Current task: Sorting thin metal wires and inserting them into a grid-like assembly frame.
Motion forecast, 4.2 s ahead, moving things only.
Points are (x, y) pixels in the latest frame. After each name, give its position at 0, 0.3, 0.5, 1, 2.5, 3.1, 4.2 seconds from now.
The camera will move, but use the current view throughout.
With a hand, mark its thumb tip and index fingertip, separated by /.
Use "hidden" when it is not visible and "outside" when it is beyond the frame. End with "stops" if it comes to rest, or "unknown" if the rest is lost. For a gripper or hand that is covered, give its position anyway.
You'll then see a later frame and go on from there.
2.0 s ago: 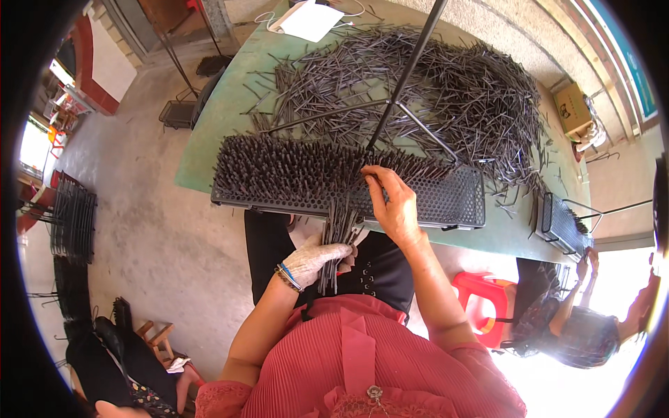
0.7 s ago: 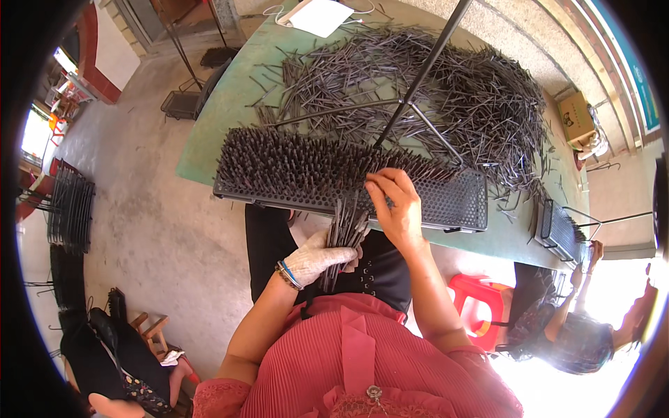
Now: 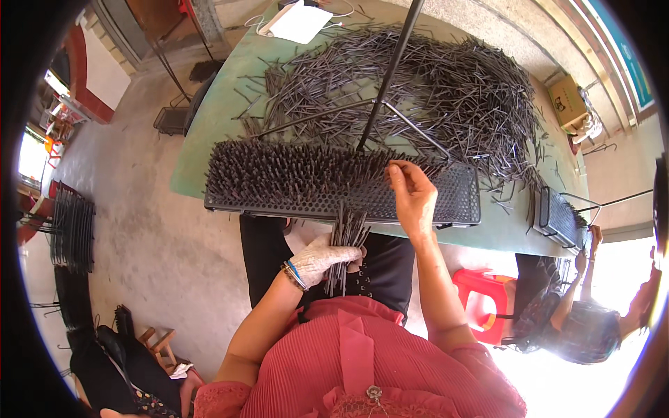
right hand: (391, 168)/(391, 163) (376, 172)/(377, 166) (370, 177)/(372, 169) (356, 182)/(357, 174) (365, 182)/(368, 168) (367, 206)/(368, 203) (387, 169)/(393, 159)

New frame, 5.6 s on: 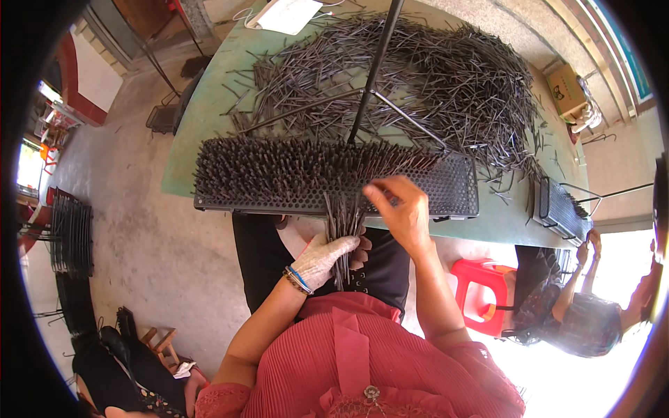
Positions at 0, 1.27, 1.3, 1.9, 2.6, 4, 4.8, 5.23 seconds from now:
bundle of thin dark metal wires: (343, 234) (340, 233) (339, 233) (331, 233) (344, 238) (331, 243) stops
small pinch of dark metal wires: hidden hidden hidden hidden hidden (352, 212) (362, 171) (359, 174)
left hand: (355, 239)/(362, 233) (352, 239)/(358, 237) (351, 239)/(357, 238) (343, 241)/(347, 235) (354, 247)/(359, 243) (342, 243)/(348, 244) stops
right hand: (368, 193)/(375, 185) (385, 166)/(384, 159) (384, 166)/(384, 159) (381, 171)/(382, 161) (374, 181)/(365, 163) (354, 206)/(354, 201) (373, 167)/(377, 160) (375, 170)/(376, 161)

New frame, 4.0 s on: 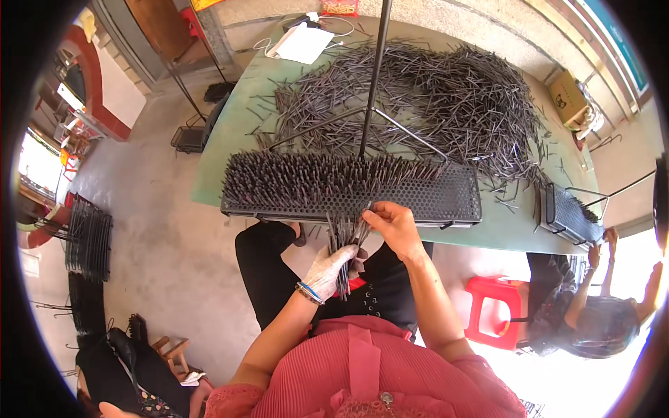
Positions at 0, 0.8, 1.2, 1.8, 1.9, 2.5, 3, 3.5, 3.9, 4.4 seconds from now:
small pinch of dark metal wires: (363, 220) (370, 183) (368, 185) (362, 188) (362, 187) (366, 184) hidden hidden hidden hidden
right hand: (364, 214)/(364, 211) (380, 178)/(383, 173) (381, 181)/(383, 173) (372, 187)/(372, 181) (372, 185)/(373, 178) (374, 184)/(376, 172) (365, 190)/(366, 181) (361, 189)/(358, 179) (372, 192)/(374, 182) (379, 187)/(382, 185)

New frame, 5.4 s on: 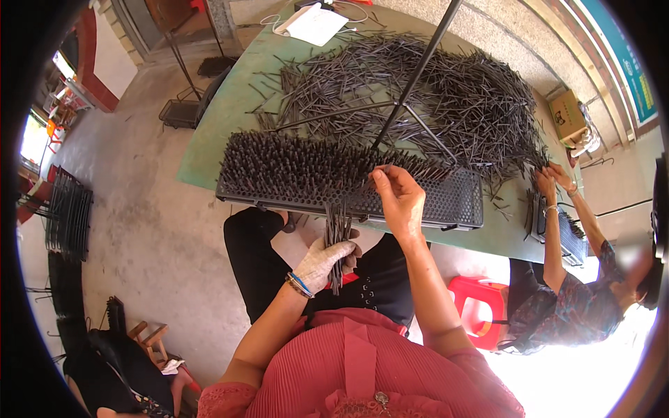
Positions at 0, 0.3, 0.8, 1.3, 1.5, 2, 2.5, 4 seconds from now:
bundle of thin dark metal wires: (337, 240) (334, 239) (334, 240) (180, 169) (195, 153) (181, 167) (302, 242) (340, 245)
left hand: (351, 245)/(355, 238) (345, 241)/(347, 231) (350, 248)/(350, 238) (198, 160)/(188, 154) (209, 147)/(199, 141) (194, 158)/(191, 156) (320, 256)/(317, 246) (352, 247)/(356, 248)
right hand: (376, 175)/(375, 172) (365, 172)/(370, 165) (356, 181)/(359, 169) (359, 181)/(363, 171) (364, 182)/(367, 170) (359, 183)/(361, 173) (355, 183)/(357, 170) (388, 192)/(384, 187)

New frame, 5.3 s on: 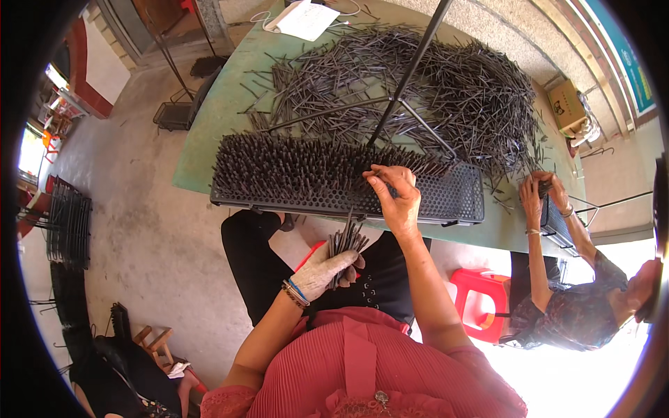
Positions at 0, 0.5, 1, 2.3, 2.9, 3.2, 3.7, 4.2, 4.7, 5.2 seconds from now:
bundle of thin dark metal wires: (344, 250) (344, 250) (345, 251) (341, 248) (337, 250) (338, 250) (328, 249) stops
small pinch of dark metal wires: hidden hidden hidden (355, 213) (344, 180) (342, 183) hidden hidden hidden hidden
small pinch of dark metal wires: hidden hidden hidden hidden hidden hidden (345, 213) (350, 208) (342, 177) hidden
left hand: (354, 251)/(358, 259) (354, 253)/(358, 259) (354, 251)/(358, 264) (355, 254)/(354, 260) (349, 255)/(350, 264) (349, 256)/(351, 265) (318, 231)/(341, 245) (337, 247)/(340, 246) stops
right hand: (370, 181)/(373, 169) (368, 181)/(368, 171) (362, 184)/(361, 165) (367, 192)/(360, 193) (352, 173)/(355, 167) (352, 176)/(353, 171) (355, 193)/(350, 190) (364, 191)/(357, 192) (345, 174)/(348, 155) (332, 190)/(323, 176)

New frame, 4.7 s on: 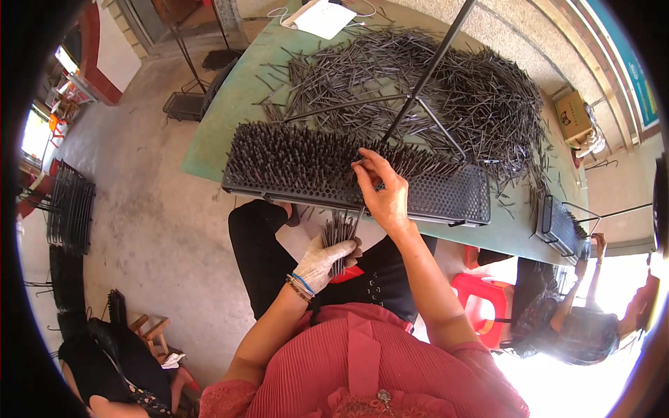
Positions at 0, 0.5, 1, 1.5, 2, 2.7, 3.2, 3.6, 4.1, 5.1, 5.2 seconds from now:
small pinch of dark metal wires: hidden hidden (352, 223) (359, 175) (357, 177) hidden hidden hidden hidden hidden hidden
right hand: (359, 168)/(363, 148) (346, 182)/(338, 168) (356, 209)/(360, 205) (368, 168)/(368, 160) (365, 170)/(366, 162) (354, 178)/(354, 162) (359, 176)/(360, 165) (356, 185)/(358, 174) (354, 214)/(362, 207) (380, 174)/(380, 164) (380, 175)/(380, 165)

